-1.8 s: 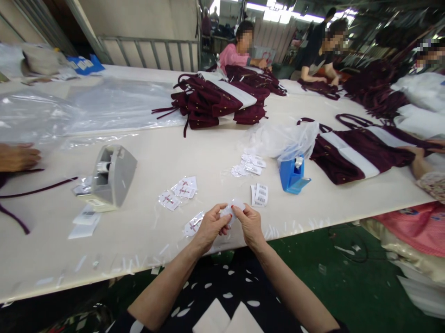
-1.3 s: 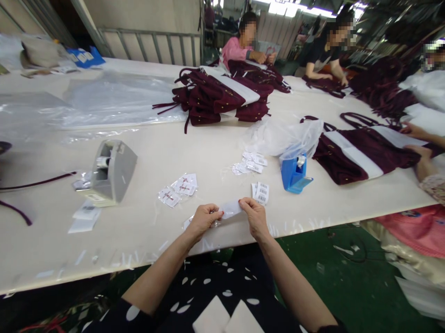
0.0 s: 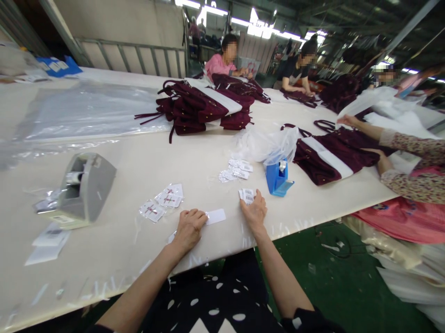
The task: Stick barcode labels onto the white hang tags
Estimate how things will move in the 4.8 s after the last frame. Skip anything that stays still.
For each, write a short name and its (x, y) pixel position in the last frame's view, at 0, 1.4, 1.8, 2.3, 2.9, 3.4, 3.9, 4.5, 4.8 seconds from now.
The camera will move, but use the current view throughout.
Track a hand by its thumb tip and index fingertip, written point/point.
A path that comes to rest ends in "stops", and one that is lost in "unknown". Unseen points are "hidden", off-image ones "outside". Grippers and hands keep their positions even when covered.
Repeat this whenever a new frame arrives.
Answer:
strip of barcode labels: (245, 196) (229, 214) (229, 220) (227, 228) (226, 230) (202, 203) stops
barcode sticker: hidden hidden hidden hidden hidden (238, 228) (222, 228) (224, 233) (225, 233)
left hand: (199, 223)/(209, 222) (228, 221)/(228, 218) (228, 223)/(229, 220) (226, 225)/(227, 225) (226, 225)/(225, 225) (208, 205)/(205, 201) (222, 226)/(216, 233) (222, 232)/(216, 240) (223, 233)/(217, 241)
right hand: (244, 200)/(258, 190) (234, 223)/(231, 209) (233, 223)/(229, 213) (230, 222)/(227, 221) (238, 223)/(236, 218) (234, 237)/(246, 222) (231, 240)/(236, 217) (248, 221)/(247, 224) (268, 236)/(266, 236)

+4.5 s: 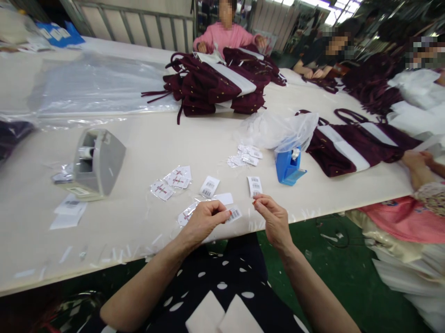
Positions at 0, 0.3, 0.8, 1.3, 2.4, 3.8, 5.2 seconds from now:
barcode sticker: (234, 214) (234, 215) (238, 218) (234, 221) (225, 198) stops
left hand: (231, 213)/(225, 220) (232, 214)/(226, 221) (237, 216)/(230, 222) (232, 224)/(229, 226) (214, 210)/(219, 206) stops
right hand: (258, 205)/(256, 208) (274, 221)/(272, 221) (274, 212)/(275, 211) (240, 218)/(240, 220) (230, 194)/(229, 198) (225, 195)/(226, 199) (225, 197)/(228, 198)

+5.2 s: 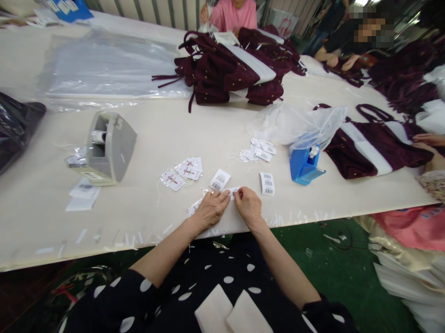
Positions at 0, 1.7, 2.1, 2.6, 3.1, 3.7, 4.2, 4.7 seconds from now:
white hang tag: (232, 193) (250, 198) (267, 193) (246, 205) (247, 205) (242, 199) (245, 210) (247, 213)
clear plastic tag sleeve: hidden hidden hidden (230, 182) (240, 191) (241, 196) (245, 208) (246, 211)
barcode sticker: (234, 193) (251, 197) (268, 194) (246, 206) (245, 205) (241, 198) (244, 211) (246, 214)
left hand: (224, 204)/(231, 198) (224, 203)/(228, 192) (224, 194)/(225, 182) (238, 189)/(239, 188) (246, 196)/(247, 197) (246, 200)/(248, 202) (250, 215)/(251, 218) (251, 217)/(250, 221)
right hand: (237, 192)/(239, 193) (255, 198)/(256, 195) (271, 198)/(273, 193) (252, 210)/(254, 206) (249, 208)/(252, 205) (248, 209)/(248, 207) (256, 191)/(255, 191) (255, 190)/(251, 189)

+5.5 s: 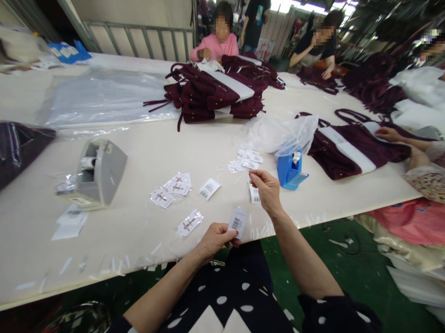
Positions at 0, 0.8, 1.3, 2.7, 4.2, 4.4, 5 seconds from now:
white hang tag: (237, 223) (237, 200) (272, 163) hidden hidden hidden hidden
clear plastic tag sleeve: (237, 222) (236, 198) (272, 163) hidden hidden hidden hidden
barcode sticker: (237, 224) (237, 201) hidden hidden hidden hidden hidden
white hang tag: (189, 223) (189, 223) hidden (213, 223) (215, 221) (217, 222) (220, 221)
clear plastic tag sleeve: (191, 222) (191, 222) hidden (210, 224) (206, 224) (202, 226) (198, 224)
left hand: (240, 231)/(240, 238) (242, 219)/(243, 218) (199, 223)/(201, 219) (211, 230)/(205, 240) (210, 223)/(209, 223) (205, 221)/(204, 227) (194, 223)/(192, 226)
right hand: (253, 175)/(250, 173) (243, 206)/(242, 207) (264, 155)/(268, 153) (220, 216)/(220, 219) (226, 219)/(225, 220) (229, 217)/(227, 220) (229, 217)/(229, 220)

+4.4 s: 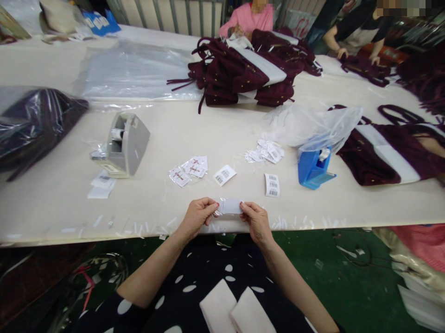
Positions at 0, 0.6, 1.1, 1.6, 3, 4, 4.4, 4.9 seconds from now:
strip of barcode labels: (225, 175) (225, 175) (225, 175) (225, 175) (244, 195) (239, 202) (240, 205) (247, 205)
left hand: (220, 204)/(217, 210) (207, 205)/(205, 208) (224, 181)/(219, 172) (214, 171)/(215, 164) (247, 207)/(251, 203) (245, 205)/(241, 211) (243, 207)/(237, 215) (248, 210)/(249, 214)
right hand: (242, 204)/(240, 207) (242, 205)/(241, 208) (244, 206)/(245, 202) (239, 209)/(238, 204) (248, 208)/(251, 194) (245, 207)/(243, 203) (247, 206)/(244, 208) (266, 196)/(260, 197)

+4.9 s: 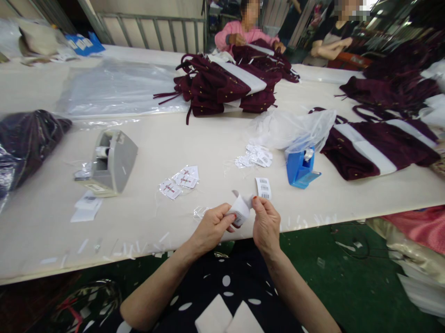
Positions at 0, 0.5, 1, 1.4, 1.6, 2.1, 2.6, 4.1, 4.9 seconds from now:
strip of barcode labels: (239, 211) (215, 182) stops
barcode sticker: (249, 202) (251, 209) (234, 206) (233, 210) (238, 208) (230, 217) (225, 216) stops
left hand: (238, 217)/(240, 221) (224, 191)/(219, 187) (228, 204)/(223, 209) (227, 209)/(224, 214) (216, 206)/(215, 200) (214, 225)/(220, 220) (214, 225)/(220, 221) (214, 226)/(222, 219) (211, 225)/(210, 211)
right hand: (256, 200)/(251, 202) (248, 215)/(256, 203) (239, 216)/(244, 201) (242, 210)/(241, 210) (245, 207)/(245, 212) (236, 214)/(236, 219) (231, 214)/(231, 218) (228, 220)/(227, 212) (232, 221)/(233, 212)

